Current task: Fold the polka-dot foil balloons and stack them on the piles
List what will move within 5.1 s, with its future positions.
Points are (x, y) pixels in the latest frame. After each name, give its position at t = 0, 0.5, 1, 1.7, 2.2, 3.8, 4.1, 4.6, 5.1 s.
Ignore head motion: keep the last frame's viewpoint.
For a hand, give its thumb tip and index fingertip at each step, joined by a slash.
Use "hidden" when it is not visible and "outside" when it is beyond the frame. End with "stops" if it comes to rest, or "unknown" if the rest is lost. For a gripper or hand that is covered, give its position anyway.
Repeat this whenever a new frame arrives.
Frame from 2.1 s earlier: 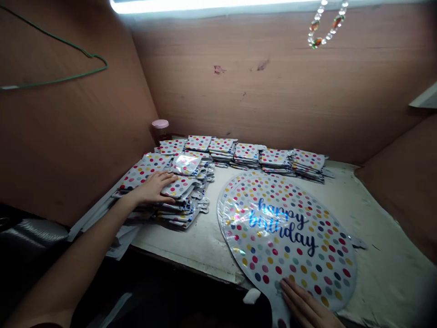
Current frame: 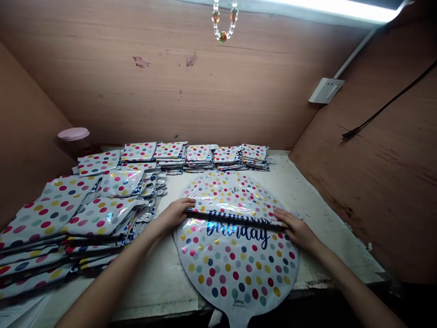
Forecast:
polka-dot foil birthday balloon: (234, 199) (235, 188) (234, 186) (236, 218) (224, 234) (229, 242) (223, 235) (133, 187) (110, 180)
left hand: (190, 214)/(198, 207) (195, 179)/(194, 179) (245, 197)/(243, 188) (224, 236)/(227, 230) (206, 247)/(211, 248) (239, 260)/(236, 233) (238, 277)/(234, 236) (124, 200)/(138, 183) (164, 228)/(171, 209)
right hand: (285, 229)/(272, 214) (275, 184)/(274, 186) (276, 185)/(277, 184) (256, 238)/(281, 217) (239, 245)/(235, 249) (241, 237)/(243, 244) (234, 247)/(235, 227) unknown

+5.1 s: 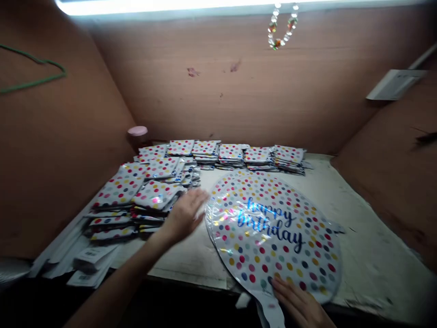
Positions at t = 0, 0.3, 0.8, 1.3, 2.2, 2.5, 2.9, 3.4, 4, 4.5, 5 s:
polka-dot foil birthday balloon: (272, 228) (271, 225) (260, 200) (262, 204) (268, 202) (266, 196) (265, 183) (268, 186) (271, 260) (256, 234) (250, 222)
left hand: (204, 210)/(209, 196) (255, 295)/(259, 252) (261, 238)/(261, 213) (258, 231)/(254, 206) (222, 211)/(238, 198) (225, 190)/(227, 189) (233, 173)/(229, 170) unknown
right hand: (287, 309)/(271, 295) (283, 257)/(283, 266) (270, 192)/(271, 186) (322, 224)/(322, 227) (318, 232)/(305, 221) (321, 210)/(317, 213) (303, 183)/(303, 185) (310, 199)/(306, 194) (278, 248)/(276, 231) (266, 237)/(262, 240) (270, 232)/(267, 230)

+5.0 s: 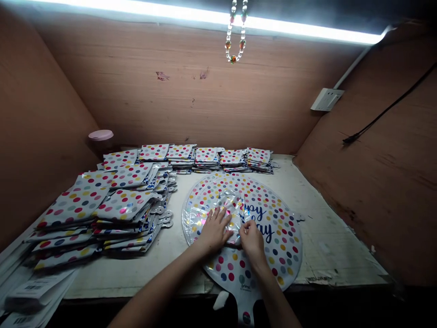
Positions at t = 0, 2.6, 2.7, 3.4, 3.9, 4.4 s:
polka-dot foil birthday balloon: (225, 223) (117, 201) stops
polka-dot foil birthday balloon: (253, 223) (253, 223) (253, 223) (276, 219) (252, 213) (237, 210)
left hand: (232, 232)/(233, 218) (144, 229)/(149, 205) (185, 265)/(196, 243) unknown
right hand: (244, 230)/(241, 229) (264, 307)/(246, 291) (261, 303)/(244, 287) (255, 282)/(256, 277) unknown

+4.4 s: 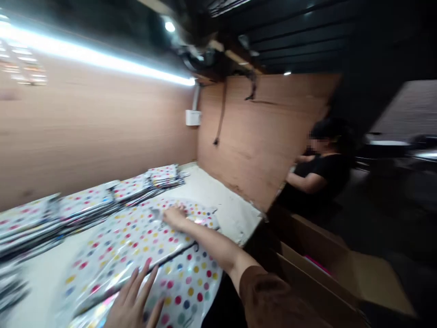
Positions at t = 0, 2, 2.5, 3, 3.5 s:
polka-dot foil birthday balloon: (140, 251) (144, 214) (148, 272) (151, 286) (134, 275)
right hand: (163, 219)/(163, 217) (172, 240)/(171, 229) unknown

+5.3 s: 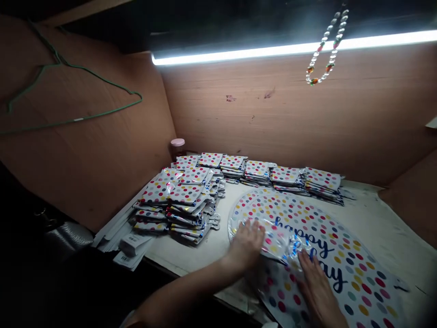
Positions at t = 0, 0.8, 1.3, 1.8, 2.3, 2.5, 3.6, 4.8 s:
polka-dot foil birthday balloon: (277, 242) (186, 190) stops
polka-dot foil birthday balloon: (318, 255) (301, 248) (282, 220) (292, 222) (295, 220) (308, 184) (285, 247) (277, 246)
left hand: (253, 239)/(260, 225) (257, 289)/(266, 263) outside/(300, 296) (280, 247)/(277, 221) (249, 204)/(256, 203) (253, 175)/(259, 177) (230, 224)/(226, 223) (256, 251)/(254, 238)
right hand: (298, 279)/(297, 254) (320, 320)/(319, 325) (300, 209)/(301, 209) (358, 253)/(365, 262) (363, 247)/(350, 235) (394, 213)/(383, 206) (351, 267)/(352, 272) (281, 250)/(282, 247)

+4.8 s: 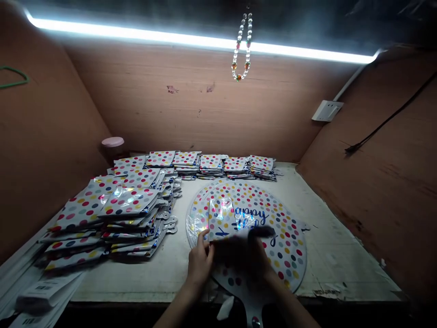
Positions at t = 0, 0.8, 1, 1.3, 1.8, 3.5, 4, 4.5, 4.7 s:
polka-dot foil birthday balloon: (231, 232) (218, 235) (219, 240) (223, 236) (217, 242) (219, 235) (120, 159) (132, 164) (132, 164)
polka-dot foil birthday balloon: (259, 223) (259, 223) (259, 223) (259, 223) (259, 223) (259, 223) (259, 223) (259, 223) (244, 225)
left hand: (213, 243)/(212, 231) (231, 253)/(224, 225) (228, 266)/(225, 233) (225, 264)/(225, 236) (211, 281)/(218, 236) (215, 236)/(219, 225) (115, 162)/(122, 160) (167, 190)/(172, 174) (226, 298)/(240, 279)
right hand: (235, 234)/(236, 230) (238, 257)/(228, 241) (234, 260)/(222, 239) (226, 216)/(223, 204) (242, 268)/(224, 251) (234, 238)/(231, 220) unknown

